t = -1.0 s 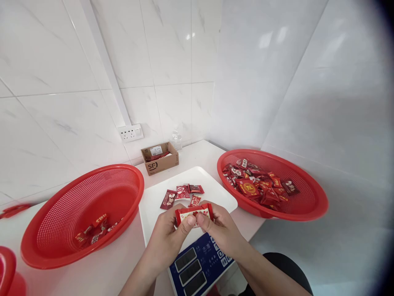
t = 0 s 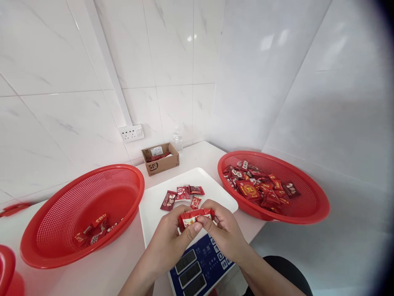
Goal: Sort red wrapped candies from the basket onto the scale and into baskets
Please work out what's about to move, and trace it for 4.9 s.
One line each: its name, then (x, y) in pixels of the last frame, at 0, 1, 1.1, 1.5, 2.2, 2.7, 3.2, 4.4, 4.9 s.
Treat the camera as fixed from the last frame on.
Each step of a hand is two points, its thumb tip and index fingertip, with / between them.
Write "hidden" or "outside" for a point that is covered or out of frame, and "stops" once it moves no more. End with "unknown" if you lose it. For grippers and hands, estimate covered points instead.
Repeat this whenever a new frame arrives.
red and white floral candy packet: (196, 218) (193, 214) (193, 214) (190, 210) (188, 211) (190, 214) (189, 219) (194, 215) (187, 210)
left hand: (201, 219)/(200, 220) (193, 216)/(195, 207) (193, 215)/(195, 206) (193, 213)/(194, 207) (192, 213)/(194, 206) (191, 216)/(193, 212) (194, 219)/(191, 224) (182, 203)/(188, 220) (175, 197)/(182, 212)
right hand: (199, 213)/(202, 222) (198, 213)/(194, 211) (198, 212)/(193, 210) (197, 215)/(190, 205) (197, 215)/(189, 203) (197, 215)/(192, 213) (198, 223)/(194, 222) (198, 206)/(198, 221) (192, 223)/(193, 190)

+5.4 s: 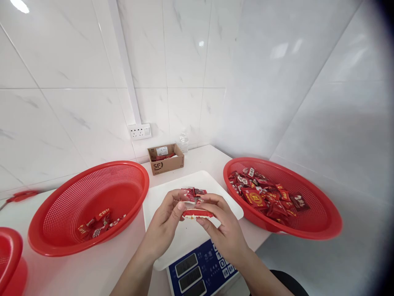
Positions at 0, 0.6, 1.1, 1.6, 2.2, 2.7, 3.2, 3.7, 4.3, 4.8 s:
left hand: (184, 201)/(189, 200) (195, 216)/(192, 203) (196, 219)/(197, 204) (196, 218)/(197, 203) (194, 214)/(199, 203) (201, 216)/(200, 210) (202, 219)/(198, 217) (197, 214)/(195, 207) (195, 214)/(194, 207) (196, 215)/(197, 206)
right hand: (200, 217)/(195, 206) (199, 215)/(194, 207) (204, 214)/(197, 206) (203, 215)/(197, 204) (200, 213)/(196, 204) (201, 216)/(196, 212) (201, 218)/(197, 218) (200, 213)/(195, 209) stops

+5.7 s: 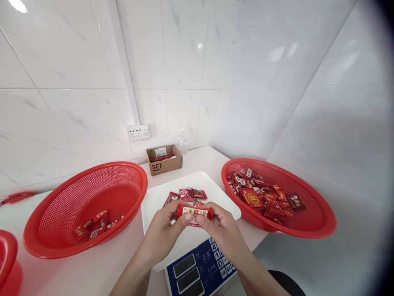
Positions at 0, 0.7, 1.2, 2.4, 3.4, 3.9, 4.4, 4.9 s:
left hand: (193, 212)/(196, 206) (195, 220)/(194, 199) (197, 222)/(197, 202) (196, 218)/(196, 201) (196, 220)/(198, 206) (192, 214)/(195, 207) (189, 208)/(190, 204) (186, 204)/(186, 213)
right hand: (197, 214)/(196, 215) (199, 207)/(197, 215) (195, 213)/(190, 213) (200, 216)/(193, 206) (198, 218)/(204, 226) (201, 218)/(198, 209) (208, 211)/(205, 212) (206, 208)/(206, 216)

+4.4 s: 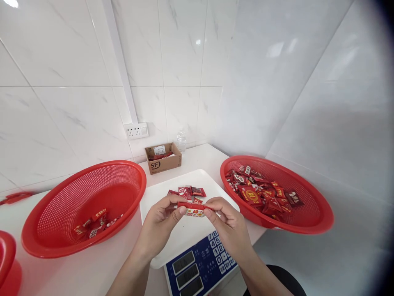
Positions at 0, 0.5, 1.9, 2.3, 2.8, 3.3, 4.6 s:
left hand: (187, 206)/(189, 201) (184, 202)/(184, 211) (186, 202)/(184, 214) (185, 201)/(183, 214) (185, 201)/(183, 214) (185, 202)/(183, 215) (193, 209)/(197, 209)
right hand: (206, 209)/(203, 209) (204, 206)/(204, 213) (205, 204)/(208, 215) (204, 204)/(207, 215) (204, 206)/(207, 216) (204, 205)/(207, 216) (199, 214)/(194, 208)

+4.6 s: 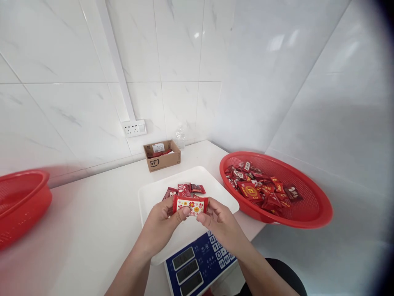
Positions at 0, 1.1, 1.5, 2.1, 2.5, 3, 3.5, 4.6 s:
red and white floral candy packet: (190, 206) (194, 214) (198, 216) (201, 216) (196, 213) (182, 219) (187, 213) (99, 240)
left hand: (191, 206)/(196, 206) (198, 217)/(196, 224) (201, 217)/(203, 224) (200, 220)/(205, 218) (195, 212)/(198, 207) (178, 214)/(181, 214) (185, 220)/(190, 207) (160, 196)/(168, 187)
right hand: (198, 211)/(192, 205) (198, 219)/(198, 221) (200, 216)/(196, 230) (199, 215)/(203, 231) (197, 213)/(194, 221) (203, 211)/(199, 214) (211, 212)/(203, 200) (201, 220)/(192, 207)

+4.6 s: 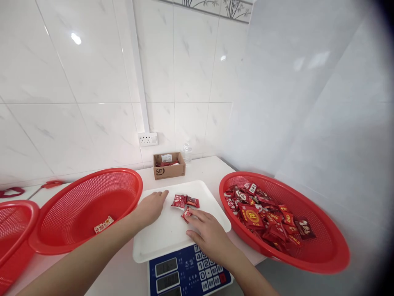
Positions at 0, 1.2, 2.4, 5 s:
dark red candy packet with red edges: (193, 201) (193, 201) (178, 204) hidden
small red candy packet: (187, 215) (187, 215) (184, 216) (103, 203)
left hand: (157, 201)/(167, 195) (142, 192)/(147, 191) (187, 207)/(185, 199) (159, 197)/(160, 190)
right hand: (188, 231)/(184, 217) (190, 230)/(184, 217) (192, 215)/(187, 217) unknown

